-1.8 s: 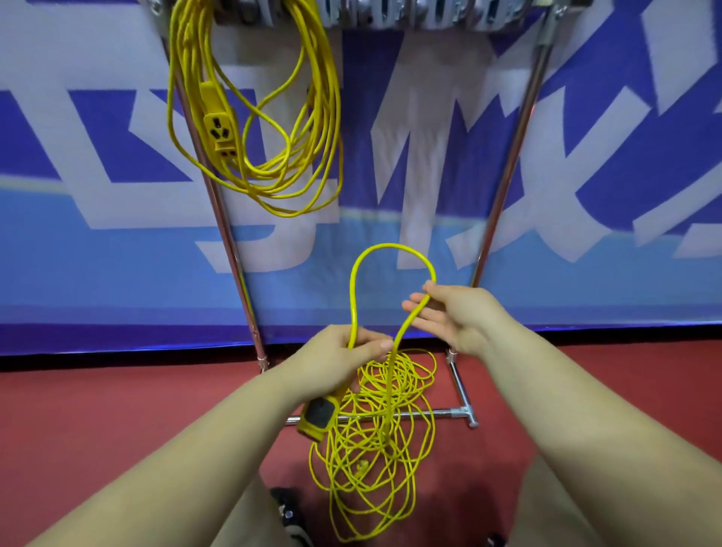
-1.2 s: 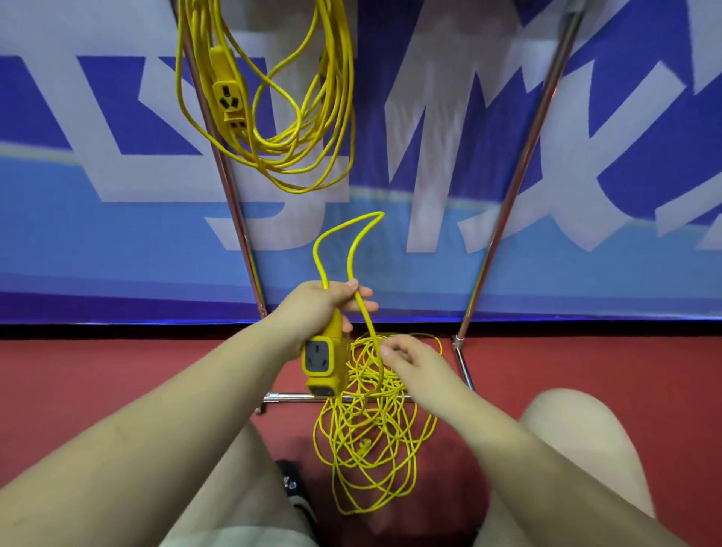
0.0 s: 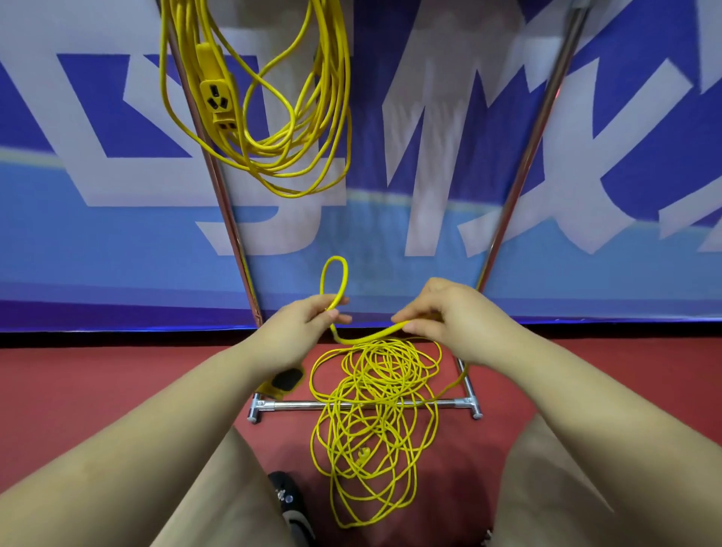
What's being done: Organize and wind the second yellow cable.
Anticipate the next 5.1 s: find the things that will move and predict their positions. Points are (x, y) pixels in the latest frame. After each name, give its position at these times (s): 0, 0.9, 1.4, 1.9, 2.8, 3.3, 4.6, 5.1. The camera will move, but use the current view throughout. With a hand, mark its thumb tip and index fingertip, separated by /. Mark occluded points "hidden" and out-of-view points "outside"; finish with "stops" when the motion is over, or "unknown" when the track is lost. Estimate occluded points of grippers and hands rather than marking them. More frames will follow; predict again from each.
yellow extension cable with black-faced socket: (370, 395) (371, 395) (368, 408) (370, 414) (365, 405) (367, 404) (380, 401) (379, 407)
left hand: (337, 306)/(351, 301) (320, 305)/(333, 327) (309, 323)/(332, 336) (349, 341)/(367, 353) (324, 329)/(343, 341) (343, 329)/(363, 334) (356, 343)/(377, 347) (358, 336)/(379, 345)
right hand: (399, 324)/(389, 314) (429, 331)/(428, 321) (418, 310)/(413, 307) (371, 322)/(386, 316) (439, 311)/(438, 308) (409, 308)/(410, 307) (431, 301)/(436, 299) (399, 325)/(403, 320)

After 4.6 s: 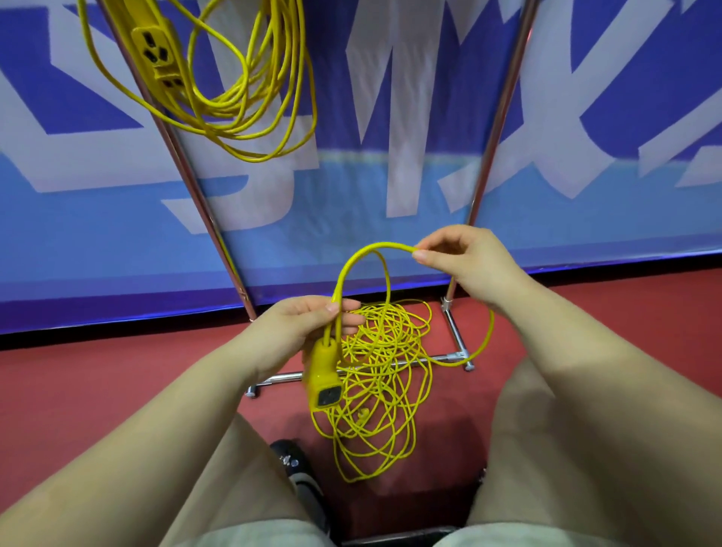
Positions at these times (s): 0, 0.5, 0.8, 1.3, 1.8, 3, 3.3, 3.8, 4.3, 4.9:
yellow extension cable with black-faced socket: (368, 361) (367, 367) (371, 369) (365, 357) (356, 364) (354, 360) (344, 348) (354, 343) (365, 333) (365, 339)
left hand: (338, 306)/(360, 308) (340, 298)/(362, 305) (348, 303)/(368, 314) (312, 268)/(326, 283) (315, 281)/(336, 294) (291, 231)/(301, 245) (260, 210)/(270, 220) (284, 250)/(296, 255) (357, 297)/(360, 299) (376, 314)/(379, 319)
right hand: (411, 256)/(416, 253) (380, 283)/(385, 278) (368, 296)/(371, 287) (430, 285)/(432, 300) (413, 264)/(418, 264) (394, 347)/(402, 349) (394, 351)/(402, 355) (398, 305)/(397, 297) (394, 282)/(398, 283) (410, 279)/(411, 281)

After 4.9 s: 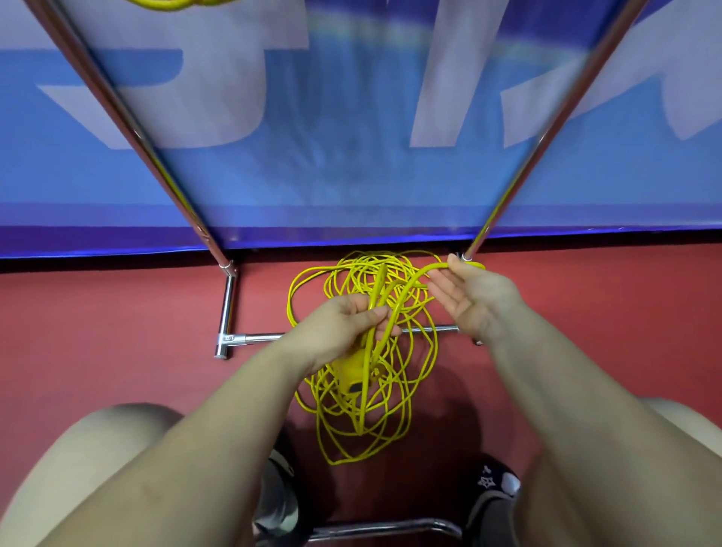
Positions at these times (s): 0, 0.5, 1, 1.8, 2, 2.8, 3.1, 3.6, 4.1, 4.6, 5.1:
yellow extension cable with black-faced socket: (367, 347) (351, 346) (348, 346) (357, 340) (359, 346) (371, 358) (373, 361) (360, 351) (357, 351) (369, 358) (373, 366)
left hand: (386, 311)/(391, 324) (356, 287)/(366, 292) (329, 263)/(340, 260) (274, 263)/(292, 269) (276, 264)/(296, 268) (358, 304)/(371, 311) (367, 307)/(373, 323) (305, 264)/(322, 270) (314, 279)/(332, 281) (345, 295)/(358, 302) (372, 305)/(379, 325)
right hand: (441, 257)/(444, 262) (374, 286)/(376, 288) (352, 322)/(354, 322) (452, 281)/(445, 275) (443, 302)/(441, 292) (402, 289)/(404, 287) (394, 282)/(410, 285) (404, 304)/(419, 292) (433, 264)/(432, 254) (401, 308)/(399, 295) (382, 305)/(397, 296)

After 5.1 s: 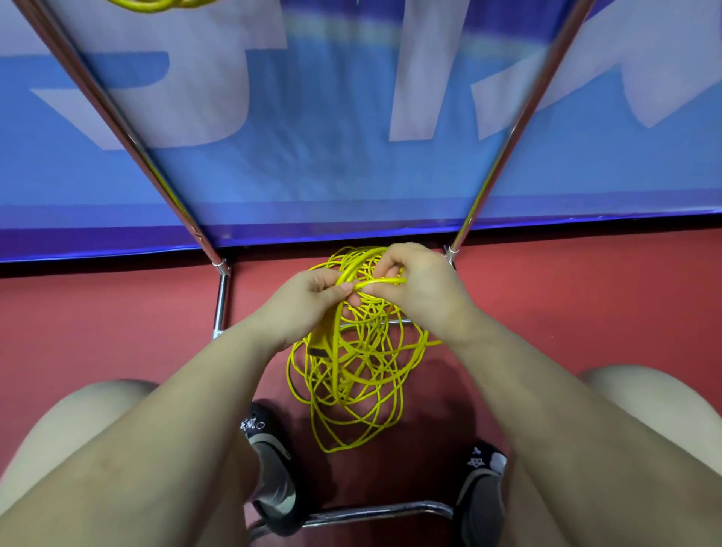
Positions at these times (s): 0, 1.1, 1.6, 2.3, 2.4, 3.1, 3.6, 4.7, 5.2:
yellow extension cable with black-faced socket: (354, 341) (346, 337) (345, 335) (343, 335) (345, 336) (348, 338) (337, 325) (352, 332) (345, 336)
left hand: (352, 285)/(358, 303) (337, 271)/(351, 275) (331, 260)/(341, 280) (338, 267)/(354, 270) (345, 270)/(361, 272) (336, 269)/(347, 278) (259, 238)/(272, 238) (350, 291)/(354, 286) (334, 260)/(335, 271)
right hand: (361, 284)/(374, 274) (376, 258)/(377, 257) (369, 280)/(387, 289) (379, 263)/(382, 262) (380, 260)/(382, 259) (370, 276)/(383, 284) (404, 272)/(407, 263) (405, 230)/(403, 238) (349, 304)/(351, 287)

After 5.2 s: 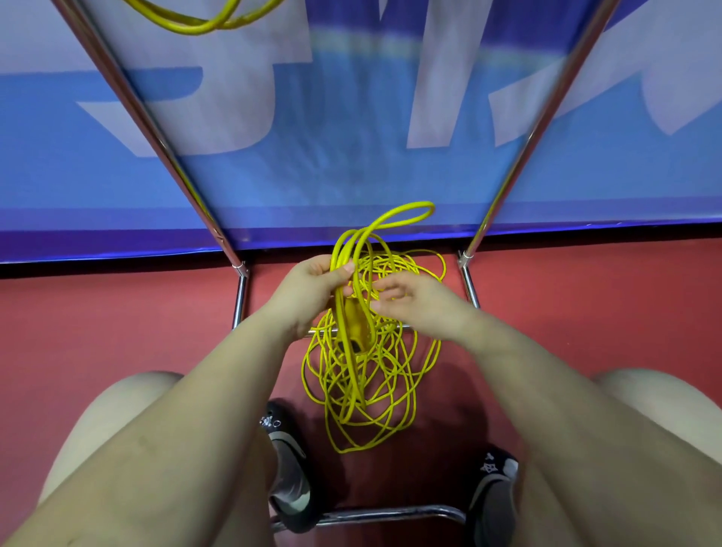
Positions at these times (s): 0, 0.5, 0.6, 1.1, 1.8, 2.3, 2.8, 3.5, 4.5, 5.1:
left hand: (354, 263)/(356, 274) (324, 251)/(329, 251) (325, 251)/(328, 253) (312, 253)/(318, 257) (335, 257)/(341, 257) (374, 296)/(381, 299) (349, 264)/(356, 278) (295, 234)/(310, 239) (361, 267)/(373, 274) (316, 243)/(330, 244)
right hand: (368, 306)/(369, 289) (387, 281)/(389, 278) (402, 267)/(400, 263) (452, 251)/(452, 246) (415, 293)/(415, 295) (392, 282)/(404, 292) (400, 264)/(418, 272) (408, 270)/(417, 274) (389, 278)/(391, 273) (413, 275)/(416, 278)

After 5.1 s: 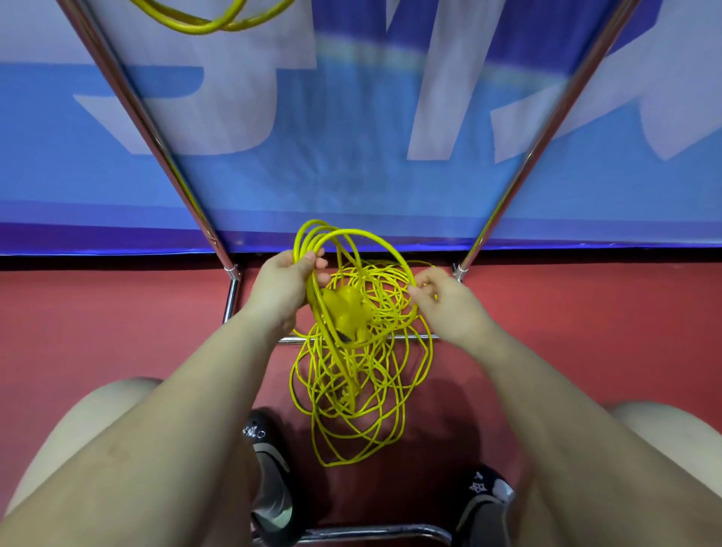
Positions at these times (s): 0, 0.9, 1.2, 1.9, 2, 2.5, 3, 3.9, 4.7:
left hand: (311, 252)/(325, 253) (347, 272)/(359, 275) (371, 289)/(380, 299) (313, 253)/(328, 259) (313, 258)/(328, 263) (342, 275)/(356, 282) (370, 290)/(377, 304) (299, 249)/(310, 251) (363, 288)/(368, 298)
right hand: (408, 288)/(411, 291) (410, 273)/(408, 274) (388, 277)/(394, 271) (416, 279)/(416, 282) (425, 266)/(425, 267) (388, 282)/(394, 281) (378, 287)/(393, 284) (423, 303)/(426, 297) (420, 257)/(420, 261)

